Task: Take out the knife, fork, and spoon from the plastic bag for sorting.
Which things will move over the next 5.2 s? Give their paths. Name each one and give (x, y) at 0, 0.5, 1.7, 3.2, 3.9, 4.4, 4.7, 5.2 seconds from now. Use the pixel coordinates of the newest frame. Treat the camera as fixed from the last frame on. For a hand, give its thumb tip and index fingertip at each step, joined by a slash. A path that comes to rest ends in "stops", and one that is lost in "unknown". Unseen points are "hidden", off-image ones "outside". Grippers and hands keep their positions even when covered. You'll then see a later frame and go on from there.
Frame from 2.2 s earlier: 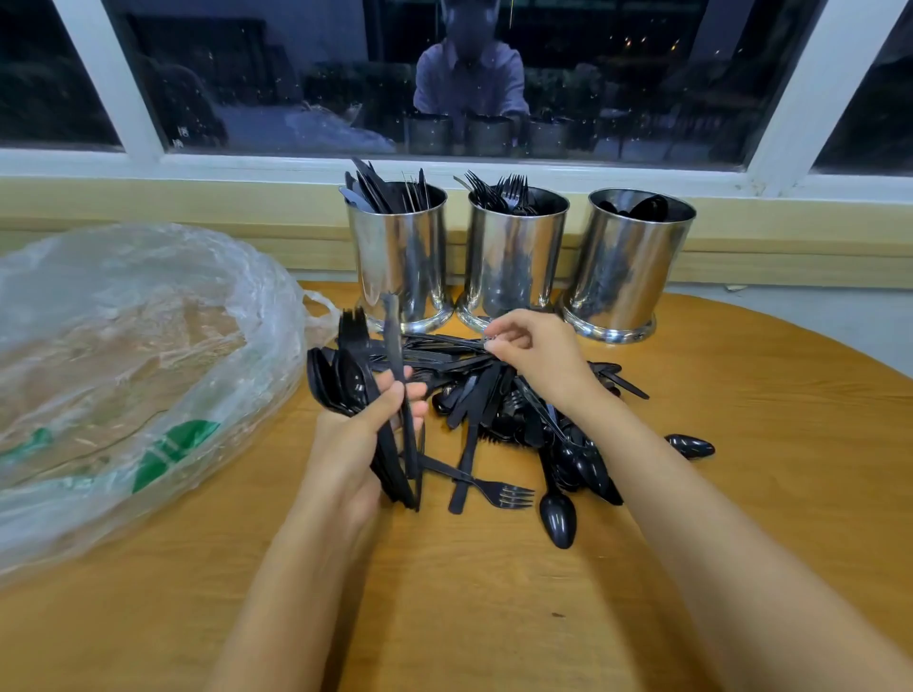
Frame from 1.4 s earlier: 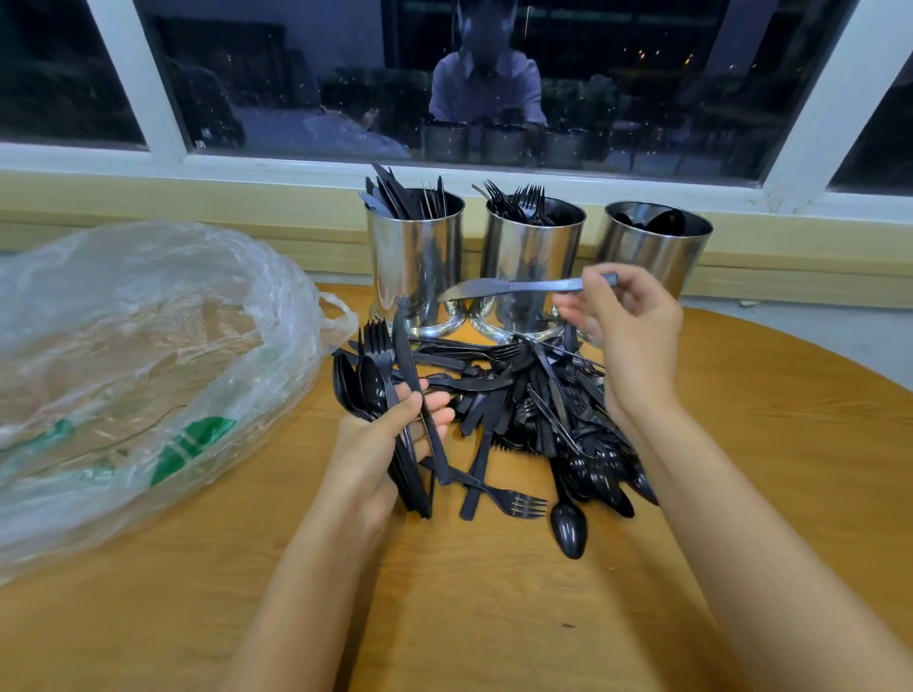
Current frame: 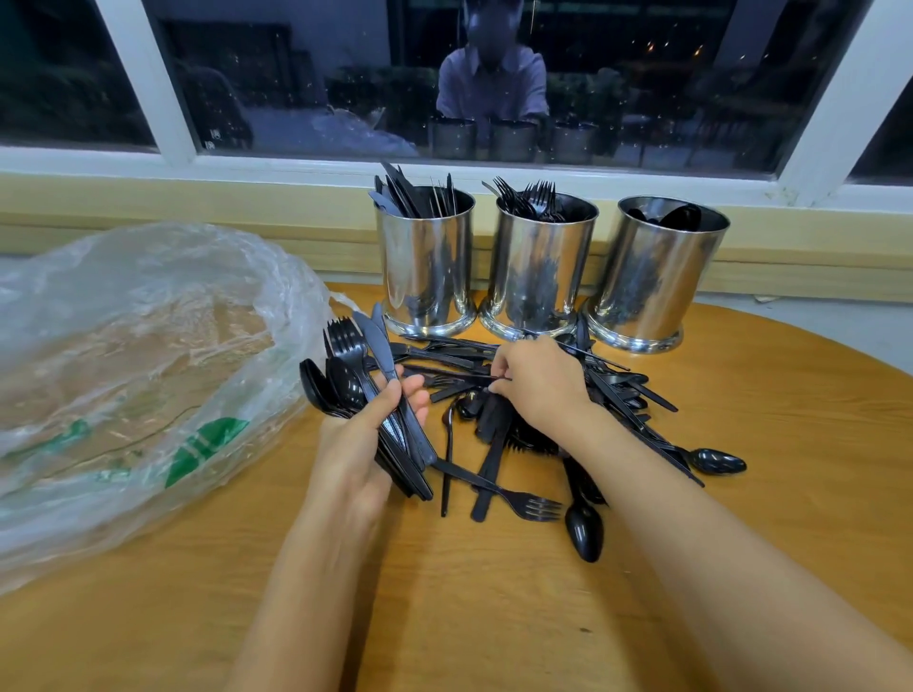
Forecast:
bundle of black plastic cutlery: (375, 411) (399, 416) (395, 413) (406, 400) (424, 408) (418, 420) (417, 421) (411, 425)
black plastic knife: (397, 388) (423, 395) hidden hidden hidden hidden hidden hidden
black plastic knife: (478, 377) (534, 363) (428, 389) hidden hidden hidden hidden hidden
few black plastic knives: (494, 449) (494, 449) (496, 448) (511, 416) (480, 392) (458, 388) hidden hidden
left hand: (401, 382)/(407, 369) (430, 393)/(437, 382) (425, 391)/(436, 377) (429, 385)/(434, 390) (444, 398)/(455, 400) (441, 402)/(458, 404) (444, 399)/(453, 394) (442, 405)/(450, 391)
right hand: (490, 374)/(493, 369) (541, 302)/(536, 299) (494, 452)/(476, 441) (529, 366)/(494, 407) (497, 422)/(478, 436) (480, 416)/(465, 394) (446, 428)/(441, 390) (628, 430)/(629, 417)

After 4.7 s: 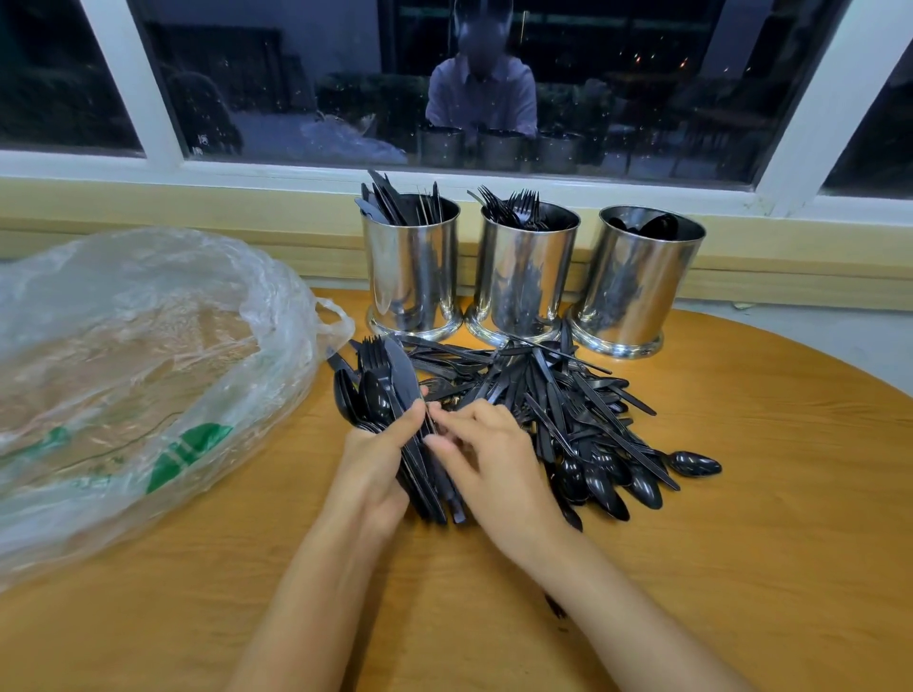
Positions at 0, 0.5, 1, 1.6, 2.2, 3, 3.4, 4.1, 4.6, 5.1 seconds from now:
black plastic fork: hidden hidden (589, 380) (436, 435) (414, 428) hidden hidden hidden hidden hidden
black plastic fork: (545, 541) (545, 541) (545, 541) (545, 541) (545, 541) (457, 401) (416, 428) (418, 430) hidden hidden
black plastic spoon: hidden hidden hidden hidden hidden hidden hidden hidden (504, 370) (378, 413)
left hand: (427, 404)/(436, 399) (426, 410)/(433, 396) (436, 417)/(444, 402) (433, 401)/(449, 408) (406, 404)/(421, 403) (423, 391)/(446, 403) (418, 406)/(423, 394) (417, 405)/(420, 388) (429, 404)/(438, 403) (412, 388)/(415, 383)
right hand: (429, 432)/(424, 394) (608, 433)/(609, 421) (595, 379)/(587, 394) (439, 441)/(434, 438) (499, 454)/(518, 423) (483, 416)/(489, 406) (479, 419)/(474, 415) (536, 397)/(539, 356) (545, 387)/(554, 376) (437, 463)/(431, 440)

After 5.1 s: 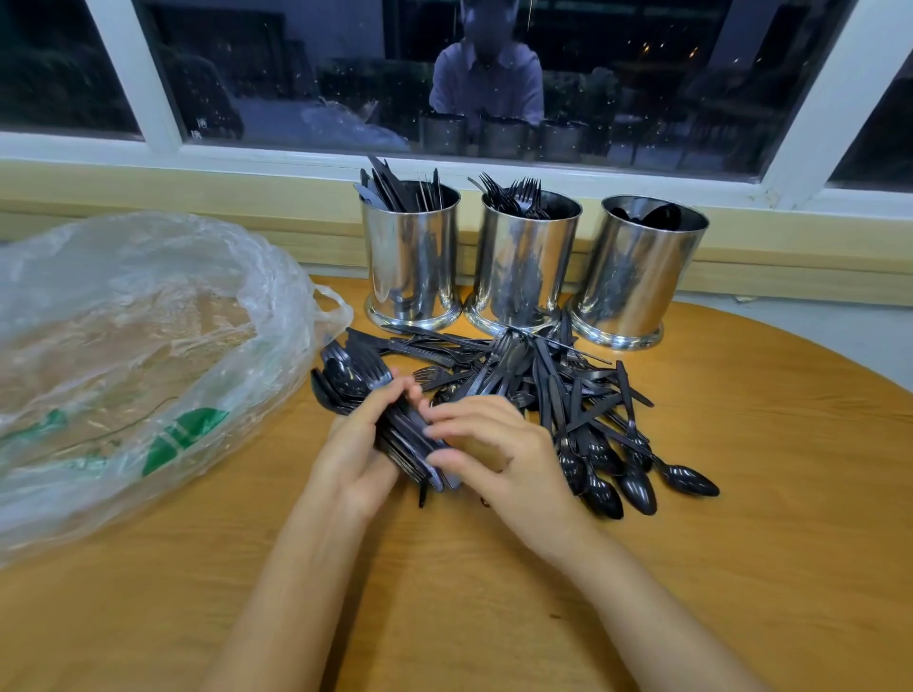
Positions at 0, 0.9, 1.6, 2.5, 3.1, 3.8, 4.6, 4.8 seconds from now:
bundle of black plastic cutlery: (384, 414) (393, 418) (410, 422) (382, 413) (387, 415) (399, 421) stops
pair of black plastic knives: hidden (541, 387) (461, 360) (404, 414) hidden hidden hidden hidden
black plastic knife: hidden hidden hidden hidden (521, 377) (474, 348) (422, 414) hidden
left hand: (408, 375)/(412, 370) (420, 397)/(425, 375) (434, 404)/(442, 385) (405, 382)/(402, 371) (411, 388)/(409, 373) (427, 392)/(424, 381) (418, 395)/(432, 392) (421, 395)/(431, 391)
right hand: (431, 450)/(426, 427) (555, 413)/(569, 413) (501, 400)/(491, 379) (448, 419)/(449, 385) (538, 416)/(542, 390) (508, 412)/(506, 403) (539, 402)/(537, 402) (540, 400)/(540, 401)

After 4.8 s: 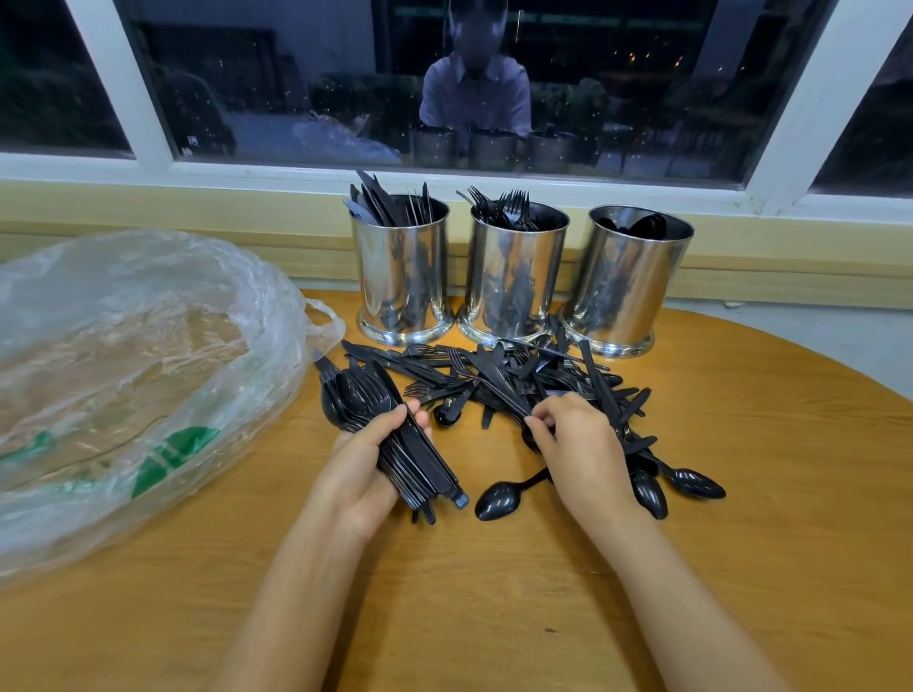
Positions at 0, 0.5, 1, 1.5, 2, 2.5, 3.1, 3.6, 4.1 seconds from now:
black plastic fork: (506, 392) (513, 400) (408, 414) (403, 429) hidden hidden hidden hidden hidden
pair of black plastic knives: hidden hidden hidden (505, 390) (505, 390) (448, 385) (399, 413) hidden hidden
black plastic fork: hidden hidden hidden hidden hidden hidden hidden (513, 394) (477, 361)
left hand: (412, 409)/(422, 405) (414, 411)/(421, 407) (397, 385)/(414, 405) (415, 408)/(411, 396) (423, 412)/(422, 403) (422, 406)/(415, 400) (404, 405)/(410, 399) (416, 410)/(421, 402) (414, 400)/(416, 402)
right hand: (531, 411)/(532, 411) (535, 401)/(532, 403) (447, 448)/(441, 426) (518, 411)/(529, 385) (538, 411)/(537, 410) (483, 419)/(471, 413) (486, 414)/(474, 430) (532, 405)/(538, 382) (515, 392)/(508, 390)

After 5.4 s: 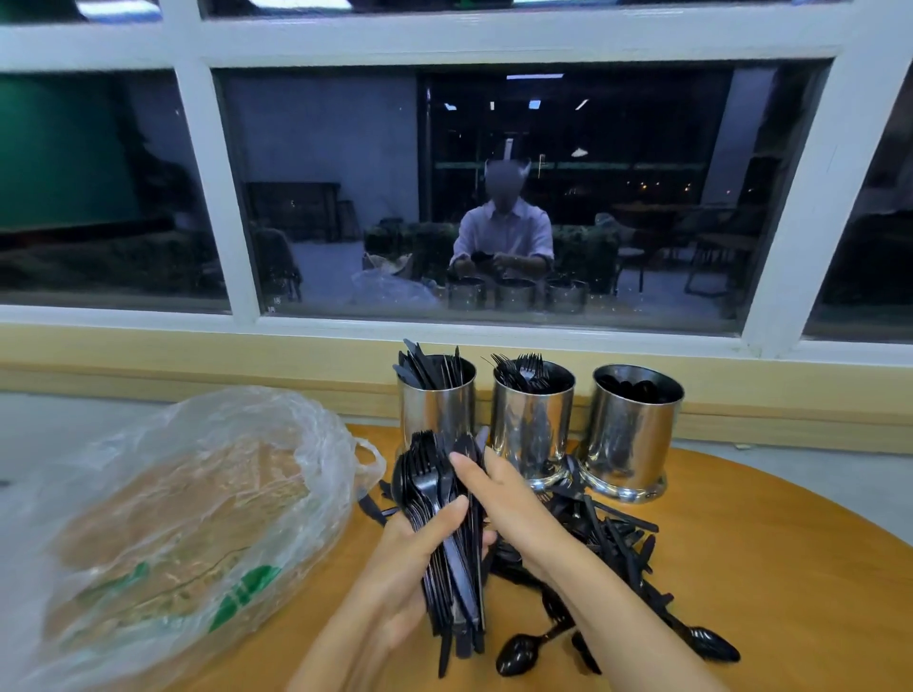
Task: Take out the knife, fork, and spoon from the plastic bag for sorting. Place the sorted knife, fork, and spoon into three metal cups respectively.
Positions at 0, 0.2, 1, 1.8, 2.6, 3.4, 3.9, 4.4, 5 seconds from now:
bundle of black plastic cutlery: (444, 535) (430, 533) (379, 449) (406, 453) (448, 505) (446, 528) (414, 521) (465, 503) (469, 485)
bunch of black plastic knives: (472, 528) (477, 536) (469, 330) (426, 368) stops
bunch of black plastic forks: hidden hidden hidden hidden (493, 481) (540, 477) (602, 438) (554, 481) (576, 418)
left hand: (470, 506)/(474, 489) (465, 501)/(462, 487) (405, 429)/(407, 436) (439, 427)/(443, 429) (480, 461)/(495, 466) (483, 493)/(495, 504) (447, 483)/(458, 492) (503, 478)/(510, 499) (498, 450)/(511, 457)
right hand: (453, 447)/(458, 455) (443, 461)/(433, 451) (471, 282)/(474, 295) (401, 368)/(400, 389) (484, 423)/(477, 430) (465, 443)/(476, 444) (548, 388)/(558, 397) (528, 413)/(523, 423) (584, 369)/(576, 373)

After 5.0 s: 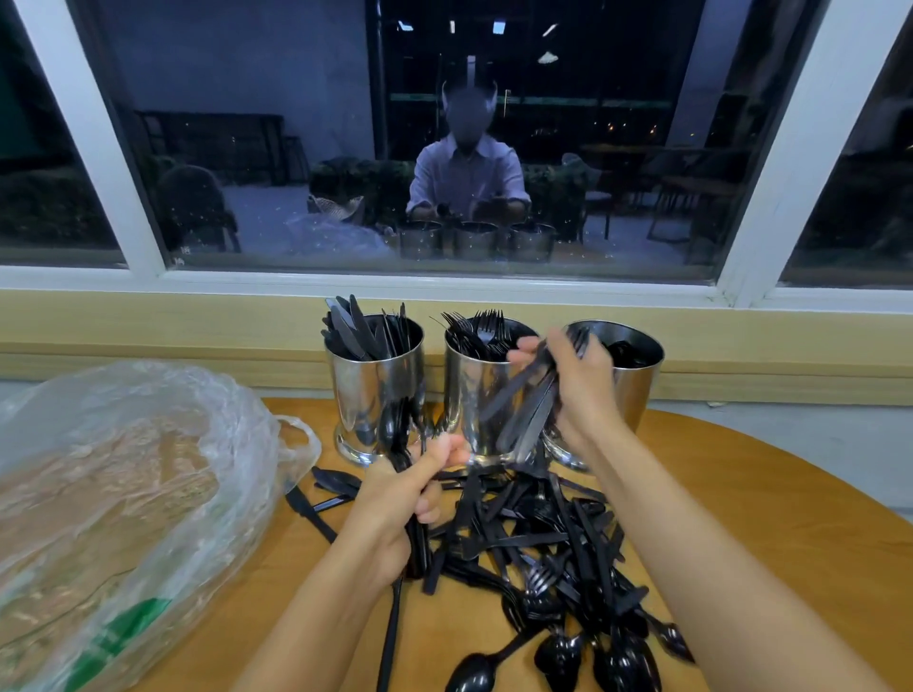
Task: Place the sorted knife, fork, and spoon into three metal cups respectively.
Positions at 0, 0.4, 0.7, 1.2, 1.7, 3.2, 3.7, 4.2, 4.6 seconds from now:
bundle of black plastic cutlery: (408, 485) (412, 461) (410, 457) (442, 498) (504, 517) (611, 354) stops
bunch of black plastic forks: (542, 392) (529, 297) (485, 335) stops
pile of black plastic cutlery: (542, 559) (542, 559) (542, 559) (542, 559) (542, 559) (525, 554) (528, 573) (532, 590) (534, 648)
left hand: (445, 437)/(463, 444) (444, 414)/(458, 420) (442, 415)/(458, 421) (494, 463)/(512, 473) (561, 496)/(537, 525) (402, 504)/(389, 487) (482, 575)/(484, 553) (512, 492)/(501, 470) (497, 560)/(492, 534)
right hand: (552, 331)/(542, 336) (536, 239)/(531, 246) (485, 321)/(506, 341) (451, 414)/(432, 395) (503, 447)/(492, 454) (564, 455)/(556, 431) (565, 556)/(556, 523) (540, 498)/(543, 468) (545, 565)/(537, 529)

